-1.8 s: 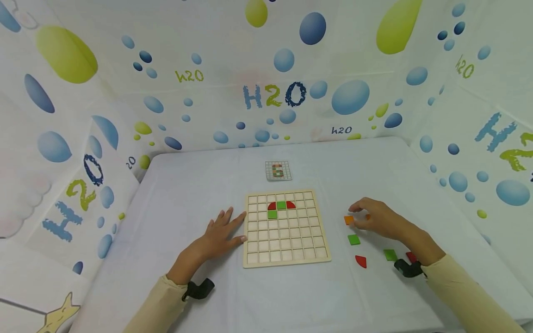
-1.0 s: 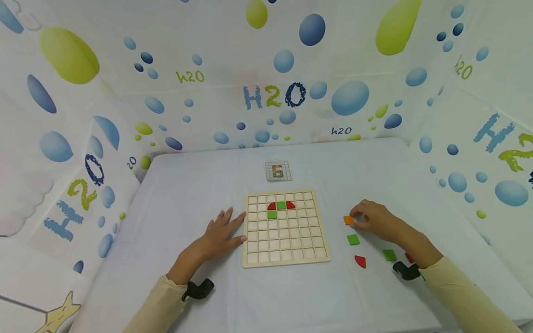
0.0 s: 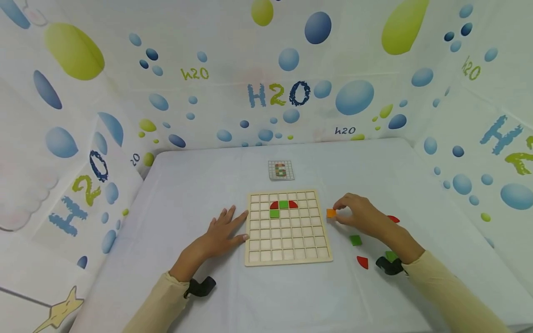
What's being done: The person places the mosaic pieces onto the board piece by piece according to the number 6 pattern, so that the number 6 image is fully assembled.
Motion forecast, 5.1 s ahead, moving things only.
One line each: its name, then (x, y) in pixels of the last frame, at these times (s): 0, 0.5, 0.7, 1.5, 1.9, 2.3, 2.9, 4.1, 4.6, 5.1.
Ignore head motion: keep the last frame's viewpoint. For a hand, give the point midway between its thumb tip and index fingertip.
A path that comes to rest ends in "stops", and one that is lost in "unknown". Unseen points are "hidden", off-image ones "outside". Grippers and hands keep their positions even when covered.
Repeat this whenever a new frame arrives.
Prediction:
orange square tile: (331, 214) (304, 215) (296, 215) (278, 223) stops
right hand: (328, 215) (299, 217) (293, 217) (272, 225) (272, 226) (271, 226) (271, 225) (354, 204) (373, 213) (371, 220)

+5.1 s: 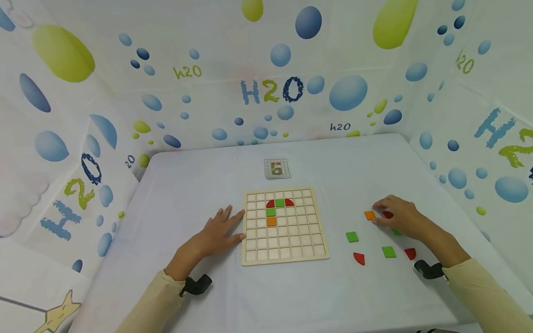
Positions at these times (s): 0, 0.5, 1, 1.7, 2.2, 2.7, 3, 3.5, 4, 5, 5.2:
orange square tile: (370, 216) (370, 215) (369, 215) (370, 215) (369, 215) (360, 210) (348, 202) (322, 203) (303, 209) (284, 220) (282, 220)
right hand: (367, 215) (366, 216) (365, 216) (365, 216) (365, 216) (357, 211) (344, 205) (318, 205) (300, 211) (279, 222) (277, 223)

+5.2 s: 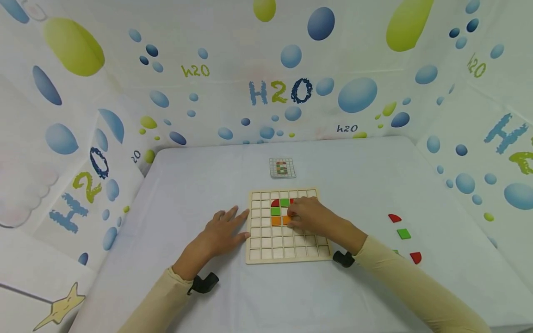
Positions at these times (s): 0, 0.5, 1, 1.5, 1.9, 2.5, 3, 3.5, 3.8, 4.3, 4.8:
right hand: (282, 223) (281, 224) (290, 215) (325, 199) (360, 193) (388, 211) (390, 218) stops

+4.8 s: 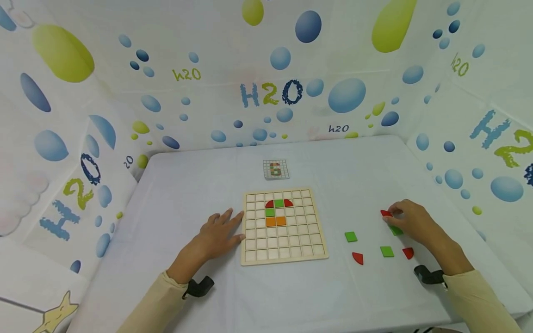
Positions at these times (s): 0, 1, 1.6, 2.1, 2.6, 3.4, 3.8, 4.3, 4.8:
red quarter-circle tile: (386, 214) (367, 205) (336, 205) (309, 210) (294, 219) (291, 220) stops
right hand: (380, 217) (360, 208) (330, 208) (303, 215) (289, 222) (284, 225) (284, 225) (284, 224) (299, 217)

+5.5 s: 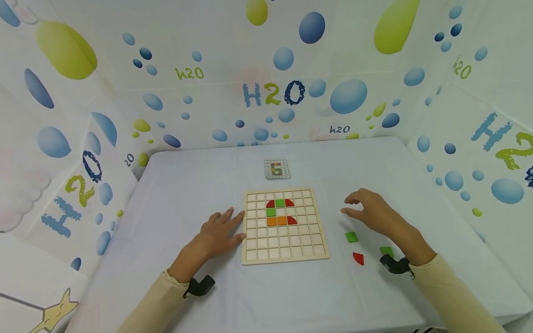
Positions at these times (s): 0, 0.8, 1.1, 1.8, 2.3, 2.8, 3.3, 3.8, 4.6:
green square tile: (351, 237) (351, 237) (351, 237) (351, 236) (351, 236) (343, 226) (323, 218) (304, 218) (280, 227)
right hand: (338, 209) (347, 235) (346, 237) (347, 238) (346, 238) (340, 228) (320, 220) (301, 220) (275, 231)

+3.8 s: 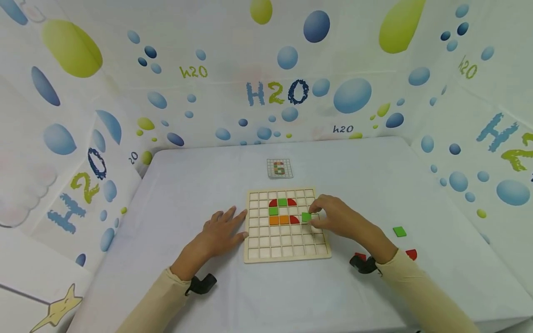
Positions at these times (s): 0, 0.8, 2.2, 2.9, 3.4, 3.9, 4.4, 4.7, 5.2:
green square tile: (306, 217) (283, 227) (275, 230) stops
right hand: (303, 220) (278, 230) (271, 232) (303, 216) (340, 207) (373, 210) (389, 226) (396, 229) (395, 233)

